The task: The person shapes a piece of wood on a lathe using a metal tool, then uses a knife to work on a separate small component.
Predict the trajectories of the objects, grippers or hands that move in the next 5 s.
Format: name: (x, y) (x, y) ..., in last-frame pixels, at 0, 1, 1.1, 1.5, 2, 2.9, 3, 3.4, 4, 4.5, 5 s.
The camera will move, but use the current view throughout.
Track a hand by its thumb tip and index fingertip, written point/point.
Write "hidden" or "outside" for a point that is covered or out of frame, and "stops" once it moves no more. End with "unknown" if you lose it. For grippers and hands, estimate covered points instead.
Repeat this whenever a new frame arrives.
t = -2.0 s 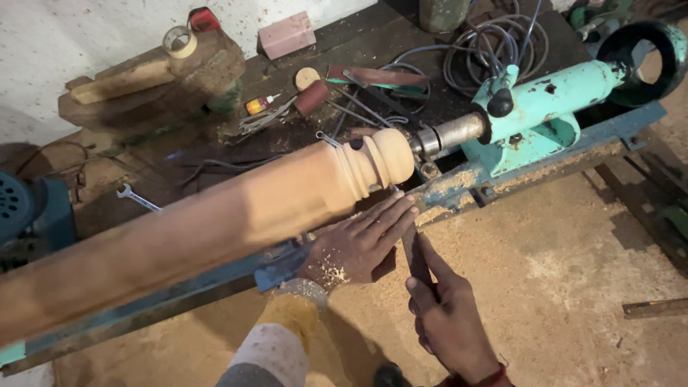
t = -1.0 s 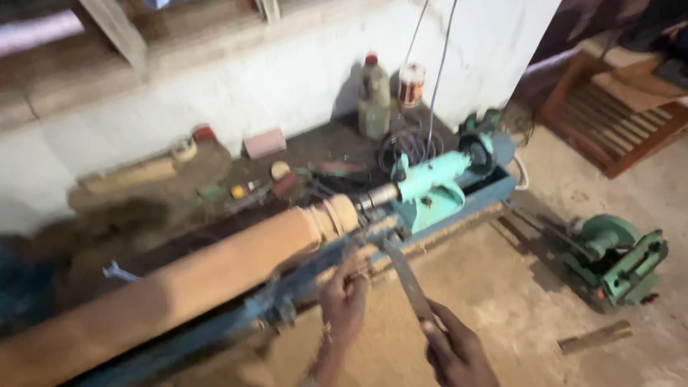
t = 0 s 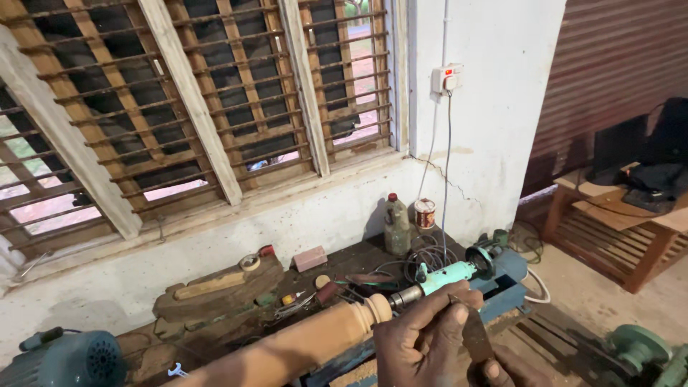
flat metal skew chisel: (479, 346) (500, 331) (499, 334) (494, 338) (492, 349) (474, 362) (474, 362) (480, 335) (485, 337) (484, 337) (479, 336)
left hand: (459, 306)/(462, 288) (446, 315)/(457, 295) (444, 315)/(457, 300) (428, 313)/(449, 307) (438, 321)/(448, 307) (437, 316)/(438, 304) (435, 317)/(436, 304) (423, 311)/(427, 297) (413, 309)/(424, 299) (417, 306)/(424, 301) (406, 306)/(417, 298)
right hand: (488, 363)/(477, 350) (495, 346)/(500, 312) (495, 347)/(500, 314) (491, 353)/(499, 317) (483, 361)/(475, 330) (479, 372)/(459, 362) (478, 371)/(460, 361) (487, 356)/(485, 320) (499, 354)/(495, 318) (497, 354)/(492, 316) (493, 351)/(488, 315)

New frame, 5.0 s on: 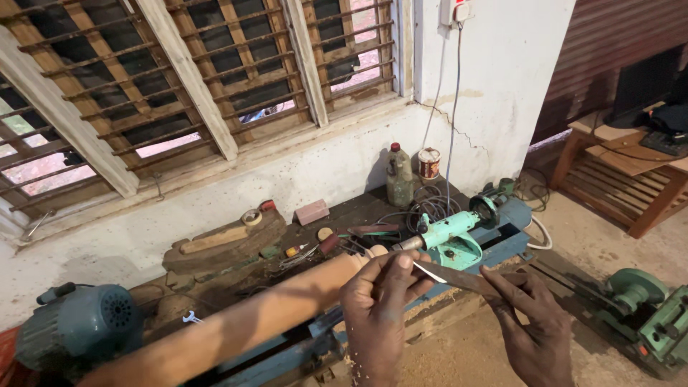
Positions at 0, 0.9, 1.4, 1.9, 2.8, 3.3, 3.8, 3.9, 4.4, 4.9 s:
flat metal skew chisel: (478, 285) (475, 288) (463, 307) (455, 314) (455, 307) (464, 316) (472, 321) (473, 321) (470, 339) (468, 340)
left hand: (403, 257)/(415, 249) (403, 263)/(414, 252) (412, 266)/(411, 253) (392, 274)/(393, 269) (418, 280)/(397, 251) (447, 285)/(435, 260) (458, 292)/(444, 271) (458, 293)/(445, 272) (427, 273)/(437, 275) (426, 274)/(441, 280)
right hand: (491, 298)/(489, 264) (481, 300)/(480, 266) (462, 322)/(454, 307) (450, 336)/(455, 303) (470, 308)/(448, 278) (478, 323)/(444, 307) (485, 329)/(448, 311) (486, 329)/(448, 313) (486, 338)/(454, 332) (485, 351)/(451, 341)

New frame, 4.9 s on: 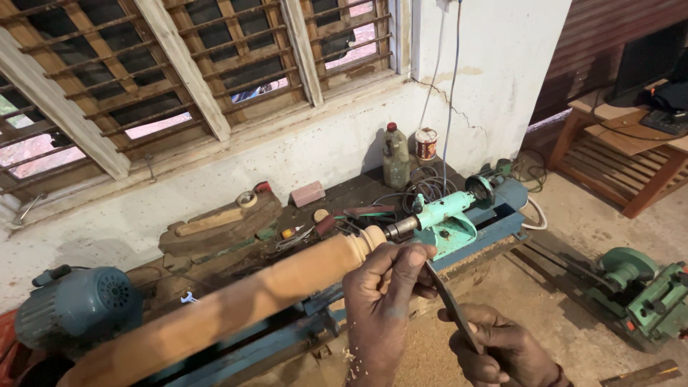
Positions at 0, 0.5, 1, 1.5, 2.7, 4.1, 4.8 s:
flat metal skew chisel: (457, 315) (460, 314) (459, 313) (458, 311) (454, 315) (407, 291) (401, 273)
left hand: (416, 250)/(431, 256) (415, 257)/(429, 252) (400, 258)/(419, 258) (389, 253)/(408, 261) (392, 269)/(394, 262) (389, 293)/(394, 268) (383, 285)/(388, 253)
right hand: (474, 325)/(441, 316) (474, 319)/(441, 310) (477, 306)/(440, 297) (476, 309)/(444, 297) (472, 313)/(445, 299) (405, 300)/(405, 282) (402, 280)/(402, 268)

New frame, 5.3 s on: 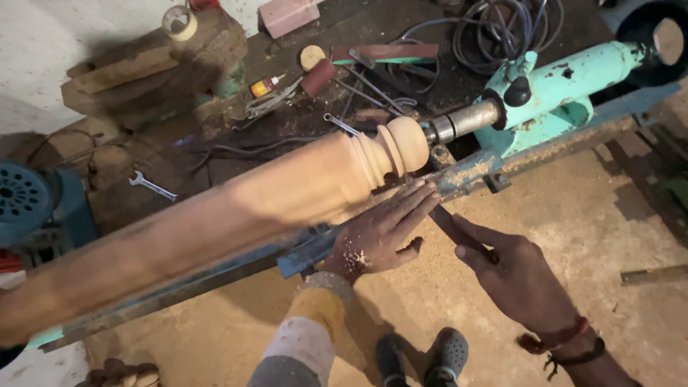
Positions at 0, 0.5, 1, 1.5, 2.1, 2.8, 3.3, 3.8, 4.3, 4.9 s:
flat metal skew chisel: (456, 232) (453, 232) (453, 231) (451, 226) (451, 226) (440, 243) (426, 250) (440, 243) (448, 234) (448, 255)
left hand: (415, 245)/(437, 194) (413, 246)/(435, 194) (413, 244)/(435, 192) (413, 244)/(434, 189) (413, 242)/(433, 189) (408, 239)/(432, 197) (406, 231)/(426, 203) (403, 240)/(431, 202) (394, 238)/(432, 197) (405, 247)/(431, 200)
right hand: (461, 247)/(462, 219) (453, 247)/(457, 222) (453, 245)/(457, 220) (454, 242)/(453, 213) (453, 242)/(453, 211) (436, 251)/(439, 220) (423, 262)/(429, 229) (441, 256)/(443, 225) (453, 250)/(454, 220) (452, 261)/(440, 241)

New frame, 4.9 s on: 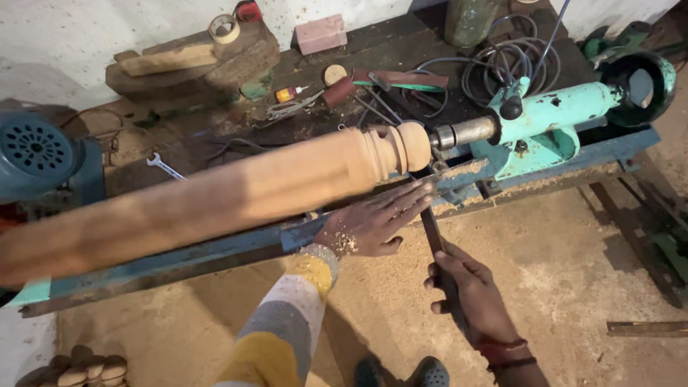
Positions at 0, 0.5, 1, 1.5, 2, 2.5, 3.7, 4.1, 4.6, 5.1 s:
flat metal skew chisel: (439, 252) (432, 245) (429, 241) (431, 241) (436, 237) (450, 233) (549, 208) (640, 106) outside outside
left hand: (399, 243)/(428, 198) (400, 238)/(427, 197) (398, 238)/(425, 194) (399, 239)/(427, 195) (394, 245)/(427, 194) (395, 241)/(431, 192) (413, 242)/(425, 211) (621, 84)/(598, 73) outside outside
right hand: (442, 256)/(432, 241) (430, 252)/(434, 225) (427, 249)/(431, 223) (427, 244)/(432, 220) (434, 246)/(435, 221) (451, 237)/(449, 214) (559, 221)/(543, 197) (672, 120)/(625, 112) outside outside

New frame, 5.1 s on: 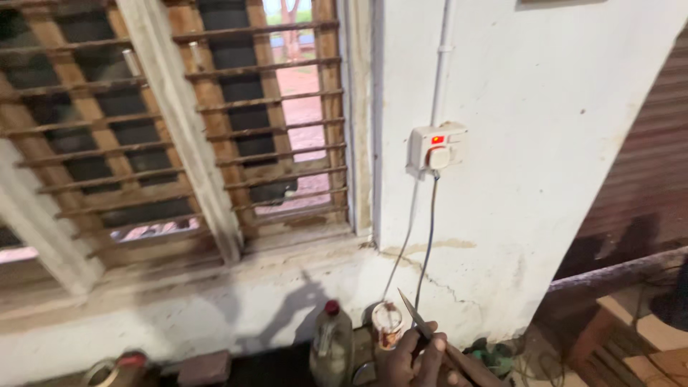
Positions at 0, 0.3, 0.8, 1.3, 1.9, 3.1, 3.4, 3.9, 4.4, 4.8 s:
flat metal skew chisel: (443, 348) (412, 316) (382, 308) (423, 298) (423, 311) (416, 312) (414, 313) (416, 314) (416, 312) (407, 301)
left hand: (436, 333)/(431, 327) (408, 304)/(404, 296) (378, 297)/(370, 294) (419, 288)/(416, 281) (425, 301)/(426, 297) (427, 302)/(418, 292) (425, 304)/(415, 293) (427, 306)/(420, 296) (409, 298)/(405, 287) (381, 284)/(382, 279)
right hand: (455, 367)/(438, 343) (457, 277)/(457, 261) (456, 195)/(450, 155) (427, 211)/(417, 207) (415, 266)/(405, 264) (417, 267)/(410, 268) (418, 257)/(408, 266) (418, 254)/(409, 267) (415, 273)/(402, 271) (417, 306)/(414, 321)

